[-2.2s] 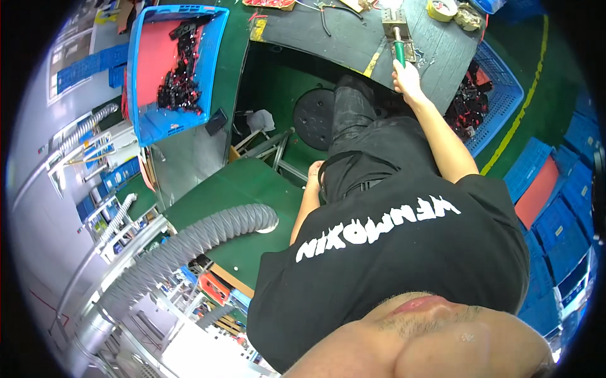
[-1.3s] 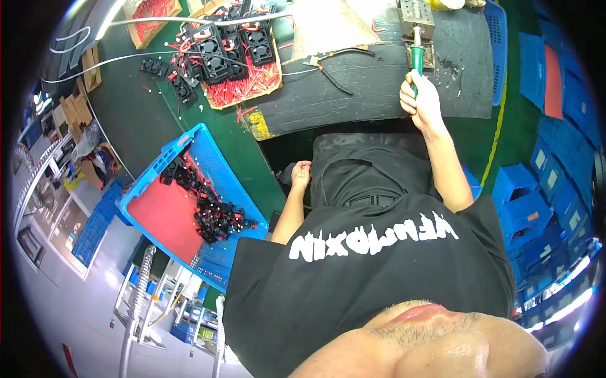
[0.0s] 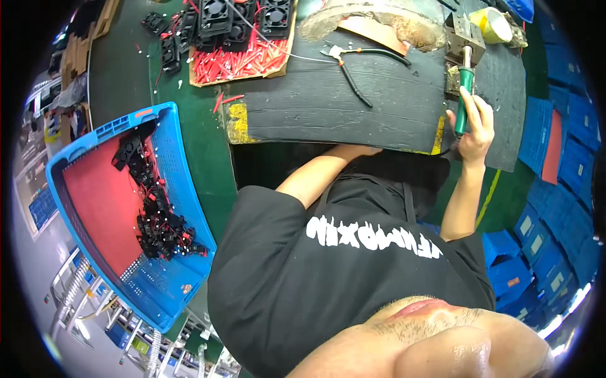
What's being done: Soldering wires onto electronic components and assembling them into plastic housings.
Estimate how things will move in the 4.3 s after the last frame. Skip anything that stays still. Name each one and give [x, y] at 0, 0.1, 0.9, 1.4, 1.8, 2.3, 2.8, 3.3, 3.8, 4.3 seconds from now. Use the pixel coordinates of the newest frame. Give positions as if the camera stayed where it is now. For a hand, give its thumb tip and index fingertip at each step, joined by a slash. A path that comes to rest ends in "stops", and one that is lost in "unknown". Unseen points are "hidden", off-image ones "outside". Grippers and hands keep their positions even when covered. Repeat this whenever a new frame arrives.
green-handled soldering iron: [467, 72] [474, 82] [496, 108] [491, 115] [495, 138] [496, 172] [491, 164] stops
black-handled cutting pliers: [360, 64] [360, 64] [360, 64] [375, 68] [376, 72] stops
left hand: [387, 152]/[391, 140] [389, 156]/[393, 144] [340, 164]/[346, 158] [387, 107]/[382, 88] [365, 101]/[357, 96] [363, 102]/[357, 100] [360, 104]/[357, 101] unknown
right hand: [459, 114]/[470, 96] [459, 112]/[468, 97] [506, 141]/[505, 122] [497, 150]/[498, 131] [499, 178]/[502, 153] [504, 206]/[503, 182] [503, 196]/[499, 174] [506, 196]/[502, 174] [499, 192]/[502, 177] [489, 195]/[492, 186]

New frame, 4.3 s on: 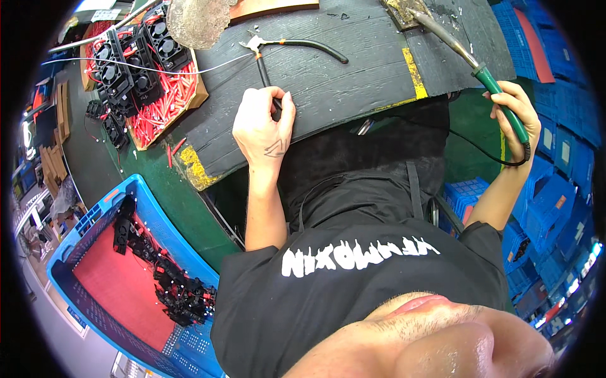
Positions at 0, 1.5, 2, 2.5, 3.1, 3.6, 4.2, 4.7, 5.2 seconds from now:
green-handled soldering iron: [478, 70] [477, 64] [474, 66] [487, 72] [481, 66] [476, 67] [481, 71] [482, 59] [476, 58]
right hand: [498, 107]/[494, 94] [497, 105]/[497, 81] [486, 115]/[486, 100] [498, 120]/[498, 108] [518, 108]/[502, 78] [493, 111]/[491, 95] [496, 129]/[496, 120] [495, 112]/[495, 105] [492, 110]/[490, 106]

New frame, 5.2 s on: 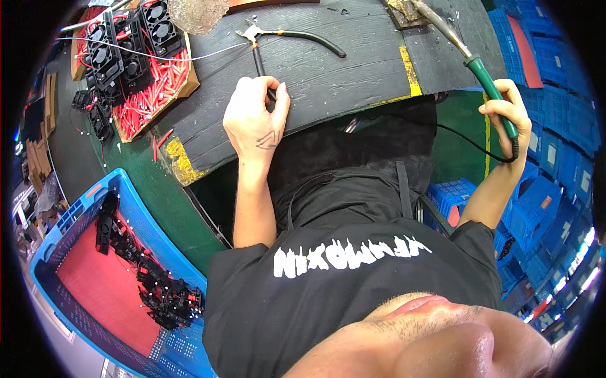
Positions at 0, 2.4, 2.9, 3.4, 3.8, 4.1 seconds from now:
green-handled soldering iron: [472, 60] [466, 76] [472, 82] [473, 77] [470, 74] [459, 77]
right hand: [485, 110]/[484, 106] [491, 125]/[487, 115] [493, 134]/[489, 123] [506, 126]/[497, 118] [505, 125]/[497, 117] [483, 139]/[481, 124]

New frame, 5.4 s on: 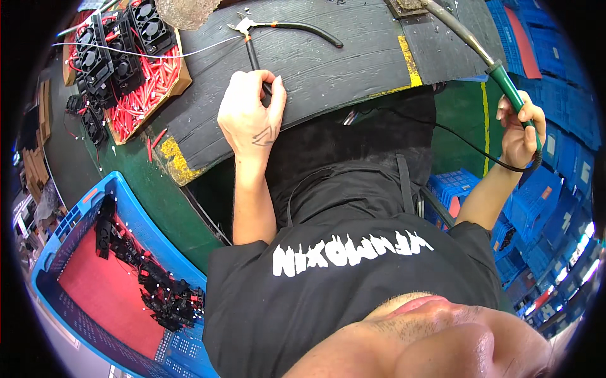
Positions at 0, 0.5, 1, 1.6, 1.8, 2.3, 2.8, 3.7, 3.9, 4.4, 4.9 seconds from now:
green-handled soldering iron: [493, 67] [479, 61] [473, 60] [472, 71] [472, 69] [474, 76] [465, 69] [458, 69] stops
left hand: [279, 80]/[271, 80] [278, 80]/[270, 81] [271, 78]/[266, 69] outside outside outside outside outside outside outside outside
right hand: [530, 129]/[519, 112] [515, 115]/[504, 100] [504, 112]/[492, 96] [494, 124]/[484, 107] [490, 123]/[481, 107] [491, 129]/[484, 112] [485, 123]/[476, 106] [480, 121]/[471, 105] stops

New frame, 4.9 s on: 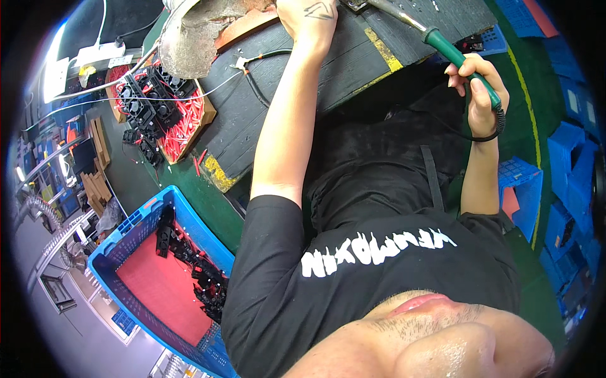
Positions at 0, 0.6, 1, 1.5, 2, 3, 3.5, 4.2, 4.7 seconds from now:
green-handled soldering iron: [429, 35] [437, 38] [438, 37] [437, 36] [441, 29] [440, 15] [464, 16] outside outside
left hand: outside outside outside outside outside [293, 144]/[289, 140] [248, 142]/[242, 148] [248, 129]/[238, 126] [212, 248]/[204, 255]
right hand: [475, 81]/[460, 67] [481, 88]/[467, 73] [482, 86]/[469, 72] [480, 84]/[468, 70] [485, 76]/[473, 61] [505, 45]/[483, 33] [528, 53]/[507, 43] [466, 8]/outside [472, 17]/outside

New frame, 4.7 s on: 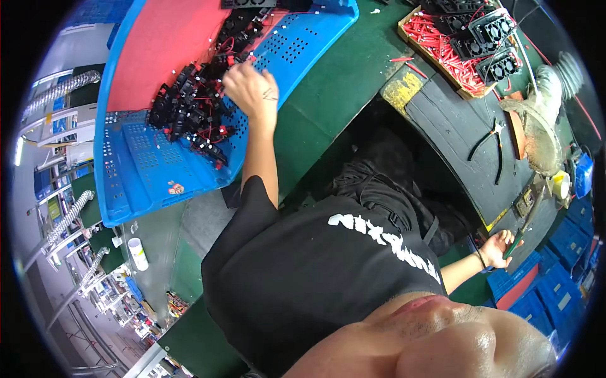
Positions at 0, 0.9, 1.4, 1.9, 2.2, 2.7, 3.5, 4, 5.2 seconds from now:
green-handled soldering iron: [522, 232] [516, 225] [510, 227] [509, 228] [510, 228] [505, 239] [517, 245] [503, 243] hidden
black dual-fan plastic housing: hidden [296, 84] [519, 154] [513, 150] [520, 160] [511, 143] stops
silver solder wire: [494, 90] [494, 90] [494, 90] [494, 90] [494, 90] [494, 90] [477, 88] [473, 123] [483, 129]
left hand: [263, 68]/[249, 61] [294, 98]/[274, 62] [506, 149]/[524, 151] [506, 138]/[521, 146] [523, 152]/[534, 161] [490, 135]/[508, 137] [480, 112]/[486, 114] [476, 150]/[483, 150] [499, 155]/[502, 153]
right hand: [510, 261]/[521, 240] [508, 256]/[517, 234] [503, 259]/[512, 235] [504, 258]/[512, 234] [504, 258]/[513, 235] [508, 270]/[507, 249] [517, 275]/[520, 252] [503, 270]/[506, 249] unknown

